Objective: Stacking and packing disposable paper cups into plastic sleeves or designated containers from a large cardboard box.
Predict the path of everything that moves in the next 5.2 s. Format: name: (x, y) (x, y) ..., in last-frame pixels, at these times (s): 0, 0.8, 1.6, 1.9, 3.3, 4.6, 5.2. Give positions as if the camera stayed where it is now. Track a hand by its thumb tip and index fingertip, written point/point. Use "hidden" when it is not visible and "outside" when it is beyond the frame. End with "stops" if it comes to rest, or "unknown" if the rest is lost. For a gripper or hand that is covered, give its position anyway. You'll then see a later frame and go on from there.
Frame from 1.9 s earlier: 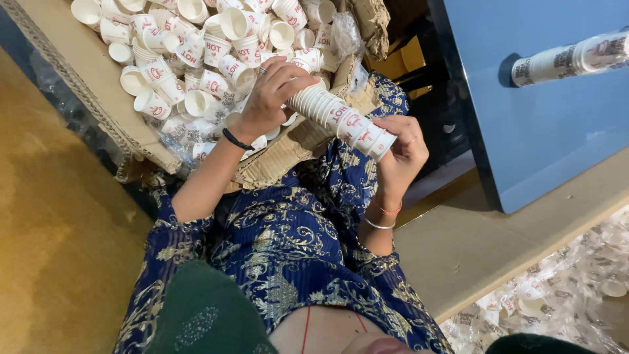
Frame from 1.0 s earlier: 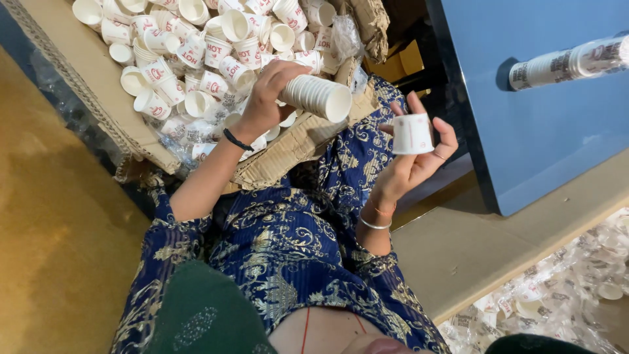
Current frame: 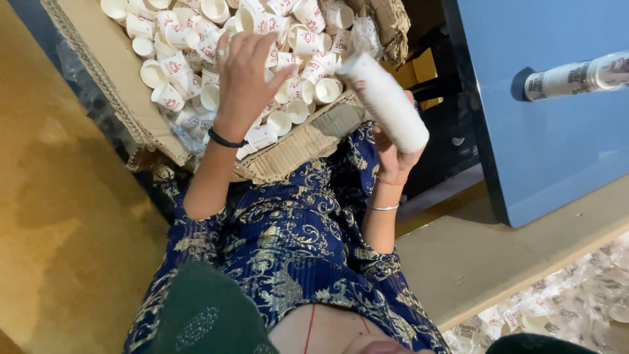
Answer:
tall stack of paper cups: (385, 102) (460, 129) (385, 107) (386, 99) (339, 113) (344, 98) (346, 87)
clear plastic sleeve: (201, 120) (209, 115) (287, 77) (262, 65) (335, 53) (336, 80) (354, 76)
left hand: (298, 76)/(273, 33) (279, 125)/(262, 113) (295, 71)/(288, 76) (309, 100)/(296, 88) (304, 75)/(305, 68) (349, 146)/(343, 141) (345, 132)/(333, 83)
right hand: (420, 119)/(407, 90) (472, 150)/(482, 142) (412, 131)/(410, 110) (407, 130)/(406, 105) (350, 136)/(344, 98) (346, 122)/(357, 98) (340, 139)/(367, 94)

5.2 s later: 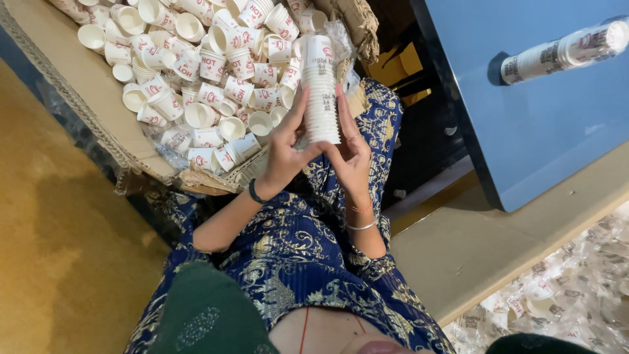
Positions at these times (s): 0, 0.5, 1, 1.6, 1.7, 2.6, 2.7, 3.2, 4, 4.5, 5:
tall stack of paper cups: (319, 90) (325, 90) (302, 98) (313, 107) (313, 110) (307, 105) (291, 95) (310, 103) (314, 103) (328, 105) (355, 118)
clear plastic sleeve: (319, 79) (330, 73) (308, 84) (306, 78) (304, 76) (310, 109) (294, 101) (310, 105) (313, 99) (330, 98) (358, 115)
left hand: (324, 134)/(307, 88) (301, 121)/(295, 101) (285, 84)/(291, 72) (325, 119)/(313, 90) (329, 125)/(317, 96) (322, 118)/(290, 93) (312, 109)/(274, 85) (306, 128)/(309, 116) (326, 151)/(321, 146) (306, 146)/(310, 106) (318, 142)/(318, 106)
right hand: (320, 142)/(341, 95) (307, 157)/(344, 100) (307, 153)/(319, 110) (318, 134)/(336, 117) (321, 136)/(337, 121) (333, 128)/(344, 122) (324, 129)/(337, 122) (327, 139)/(331, 136) (342, 134)/(346, 137) (319, 145)/(330, 151) (317, 157)/(322, 127)

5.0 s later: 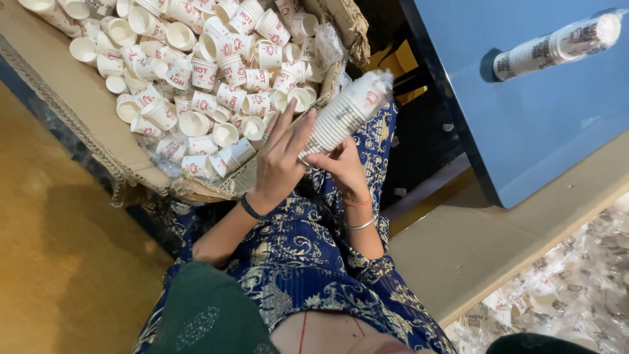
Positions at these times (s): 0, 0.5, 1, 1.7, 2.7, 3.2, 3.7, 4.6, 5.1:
tall stack of paper cups: (344, 118) (559, 96) (554, 68) stops
clear plastic sleeve: (347, 115) (564, 95) (558, 67) stops
stack of paper cups: hidden hidden hidden hidden (254, 16) (310, 108) (334, 123) (331, 128) (327, 133)
left hand: (310, 144)/(307, 108) (253, 123)/(228, 95) (252, 114)/(228, 85) (191, 59)/(179, 61) (262, 29)/(249, 10) (302, 131)/(323, 78) (310, 119)/(323, 95) (305, 130)/(319, 104) (316, 139)/(330, 104)
right hand: (310, 159)/(315, 129) (500, 100)/(535, 113) (519, 104)/(525, 95) (551, 120)/(576, 122) (537, 117)/(561, 118) (356, 112)/(362, 92) (357, 134)/(356, 122) (362, 137)/(364, 126) (351, 133)/(348, 126)

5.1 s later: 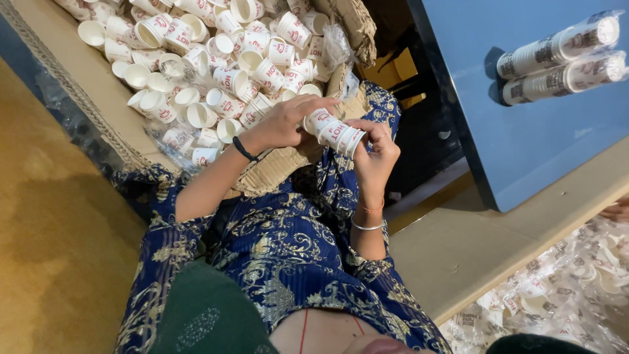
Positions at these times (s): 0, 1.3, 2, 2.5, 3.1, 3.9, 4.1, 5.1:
stack of paper cups: (332, 132) (318, 117) (235, 85) (246, 77) (275, 95) (245, 81) (244, 80) (289, 143)
white paper cup: hidden hidden (283, 80) (298, 56) (304, 90) hidden hidden hidden
left hand: (320, 137)/(337, 104) (303, 124)/(326, 98) (271, 100)/(227, 67) (268, 90)/(245, 49) (293, 116)/(287, 73) (264, 92)/(237, 55) (264, 90)/(237, 53) (293, 161)/(317, 139)
right hand: (356, 134)/(354, 126) (370, 131)/(372, 121) (276, 82)/(273, 62) (317, 42)/(310, 32) (315, 79)/(304, 61) (234, 108)/(222, 96) (236, 107)/(227, 96) (339, 157)/(335, 150)

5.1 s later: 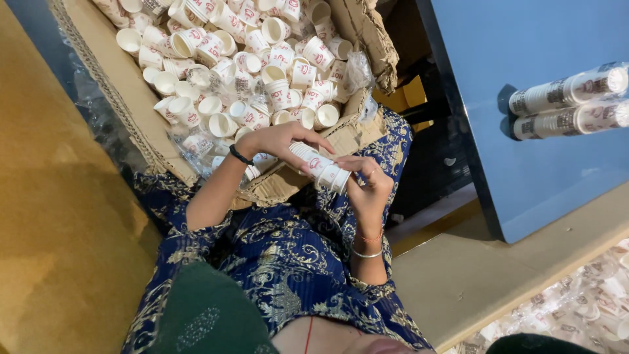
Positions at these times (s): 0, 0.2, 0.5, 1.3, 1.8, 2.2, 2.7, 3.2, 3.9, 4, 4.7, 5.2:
stack of paper cups: (303, 155) (307, 155) (305, 156) (310, 163) (265, 105) (275, 91) (306, 128) (304, 132) (304, 119) (294, 110) (281, 103) (311, 126)
few nested paper cups: (332, 175) (345, 170) (342, 175) hidden hidden hidden hidden hidden hidden hidden hidden hidden
few nested paper cups: hidden hidden hidden (279, 88) (304, 92) (319, 95) (333, 128) (336, 134) hidden hidden hidden hidden
white paper cup: hidden hidden hidden hidden hidden hidden hidden hidden hidden hidden (299, 125) (338, 155)
left hand: (305, 173)/(329, 154) (305, 168)/(321, 152) (303, 171)/(325, 154) (300, 179)/(319, 160) (236, 77)/(288, 81) (286, 92)/(279, 70) (313, 151)/(331, 105) (312, 153)/(323, 120) (310, 139)/(316, 105) (295, 121)/(300, 84) (285, 111)/(285, 75) (313, 142)/(329, 112)
right hand: (350, 172)/(347, 165) (355, 171)/(354, 163) (350, 170)/(354, 162) (328, 167)/(320, 130) (289, 83)/(279, 67) (332, 104)/(330, 88) (340, 140)/(346, 122) (339, 147)/(353, 134) (337, 127)/(338, 119) (316, 120)/(316, 108) (291, 129)/(296, 111) (330, 152)/(336, 137)

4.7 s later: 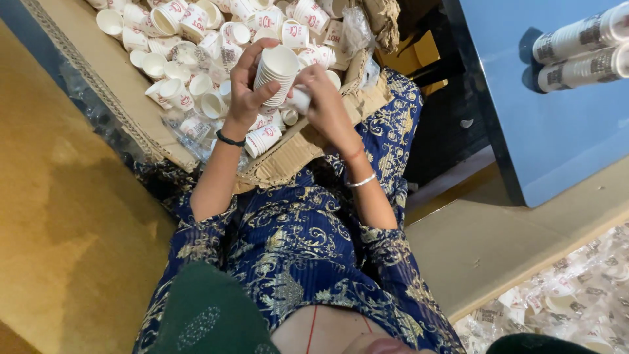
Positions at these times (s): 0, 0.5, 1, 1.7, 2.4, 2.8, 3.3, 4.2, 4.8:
stack of paper cups: (274, 77) (309, 100) (309, 104) (204, 53) (293, 110) (292, 112) (297, 116) (306, 121) (308, 124)
white paper cup: (298, 99) (341, 130) (351, 102) hidden hidden hidden hidden hidden hidden
short stack of paper cups: (262, 140) (262, 140) (262, 140) (247, 143) (334, 122) (338, 133) (333, 134) (349, 139) hidden
left hand: (278, 85)/(276, 43) (314, 118)/(328, 82) (318, 124)/(316, 66) (233, 48)/(168, 32) (297, 128)/(317, 80) (300, 130)/(316, 77) (295, 122)/(320, 97) (298, 123)/(320, 102) (304, 129)/(319, 102)
right hand: (289, 104)/(293, 84) (333, 128)/(337, 111) (352, 95)/(352, 73) (244, 153)/(245, 130) (358, 120)/(353, 110) (362, 137)/(360, 123) (356, 138)/(350, 124) (354, 132)/(357, 126) (329, 118)/(325, 88)

